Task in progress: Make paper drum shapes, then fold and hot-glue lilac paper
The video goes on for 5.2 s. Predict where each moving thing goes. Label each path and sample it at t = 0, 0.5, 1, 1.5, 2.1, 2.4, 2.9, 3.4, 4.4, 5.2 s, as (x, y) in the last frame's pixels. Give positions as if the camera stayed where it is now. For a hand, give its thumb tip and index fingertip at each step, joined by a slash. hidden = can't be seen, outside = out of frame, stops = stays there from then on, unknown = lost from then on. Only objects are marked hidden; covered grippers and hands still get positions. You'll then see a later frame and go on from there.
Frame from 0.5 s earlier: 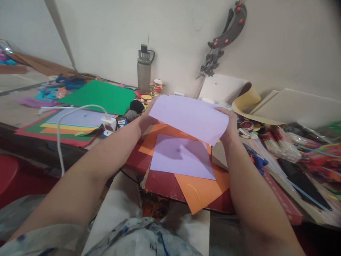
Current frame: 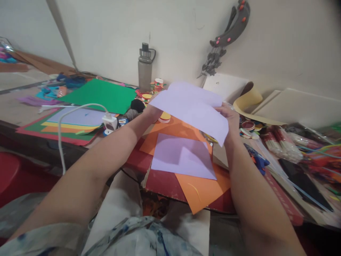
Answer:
lilac paper sheets: (192, 108) (198, 96) (210, 82) (194, 97) (205, 88) (196, 93) (203, 101) (206, 102) stops

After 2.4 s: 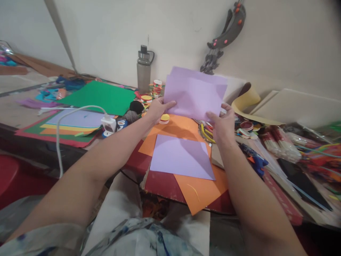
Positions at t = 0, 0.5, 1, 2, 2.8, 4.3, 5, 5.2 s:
lilac paper sheets: (194, 94) (201, 102) (204, 103) (206, 104) (205, 102) (214, 94) (208, 95) (202, 85)
left hand: (178, 102)/(174, 100) (183, 106)/(178, 106) (183, 102)/(174, 111) (184, 102)/(177, 114) (186, 114)/(179, 111) (191, 109)/(182, 114) (191, 113)/(182, 116) (187, 106)/(179, 105)
right hand: (207, 112)/(220, 107) (219, 106)/(216, 109) (226, 105)/(222, 115) (233, 103)/(231, 119) (230, 103)/(230, 119) (236, 104)/(231, 115) (233, 104)/(229, 116) (220, 107)/(222, 106)

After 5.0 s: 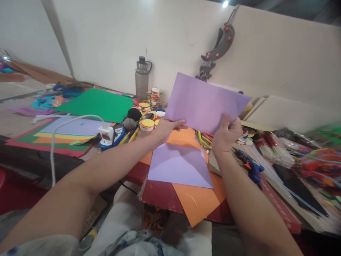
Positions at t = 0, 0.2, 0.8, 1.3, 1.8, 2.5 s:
lilac paper sheets: (204, 104) (198, 95) (205, 108) (207, 108) (199, 106) (199, 104)
left hand: (188, 120)/(180, 123) (184, 114)/(177, 113) (188, 122)/(181, 123) (188, 122)/(181, 125) (187, 122)/(180, 122) (187, 121)/(180, 122)
right hand: (228, 113)/(225, 124) (215, 116)/(218, 114) (183, 124)/(188, 128) (184, 124)/(190, 127) (193, 119)/(199, 124) (192, 120)/(194, 128)

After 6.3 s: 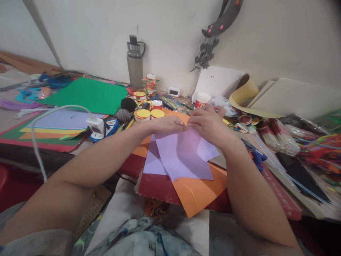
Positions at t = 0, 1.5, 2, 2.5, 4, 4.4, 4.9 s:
lilac paper sheets: (185, 152) (200, 130) (207, 107) (184, 135) (197, 122) (188, 140) (182, 144)
lilac paper sheet: (155, 161) (155, 161) (155, 161) (178, 161) hidden hidden hidden
left hand: (189, 131)/(176, 134) (179, 127)/(172, 130) (170, 147)/(173, 139) (170, 128)/(168, 129) (178, 98)/(176, 105) (172, 132)/(171, 125) (172, 129)/(166, 122)
right hand: (189, 122)/(187, 130) (214, 111)/(215, 114) (225, 100)/(225, 103) (196, 115)/(200, 118) (213, 123)/(214, 117) (199, 135)/(201, 130) (198, 135)/(196, 132)

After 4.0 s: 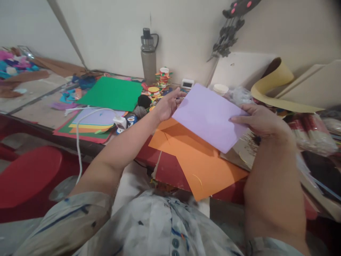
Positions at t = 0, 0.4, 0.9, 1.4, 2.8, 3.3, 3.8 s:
lilac paper sheets: (210, 117) (200, 135) (194, 138) (194, 141) hidden hidden (185, 135)
yellow-handled scissors: hidden hidden (145, 121) (145, 121) (138, 127) (160, 118) (205, 107)
left hand: (191, 94)/(190, 100) (185, 126)/(183, 119) (184, 123)/(179, 116) (193, 132)/(192, 120) unknown
right hand: (227, 119)/(230, 112) (212, 131)/(215, 125) (211, 130)/(209, 126) (203, 121)/(202, 111) (137, 125)/(142, 120) (162, 116)/(161, 112) (208, 122)/(205, 117)

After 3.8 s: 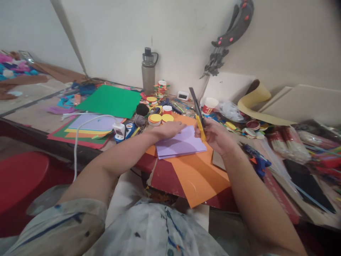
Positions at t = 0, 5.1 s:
lilac paper sheets: (181, 143) (174, 138)
yellow-handled scissors: (199, 117) (216, 142)
left hand: (181, 131)/(185, 128) (194, 143)/(193, 132)
right hand: (201, 130)/(199, 126) (224, 142)/(219, 140)

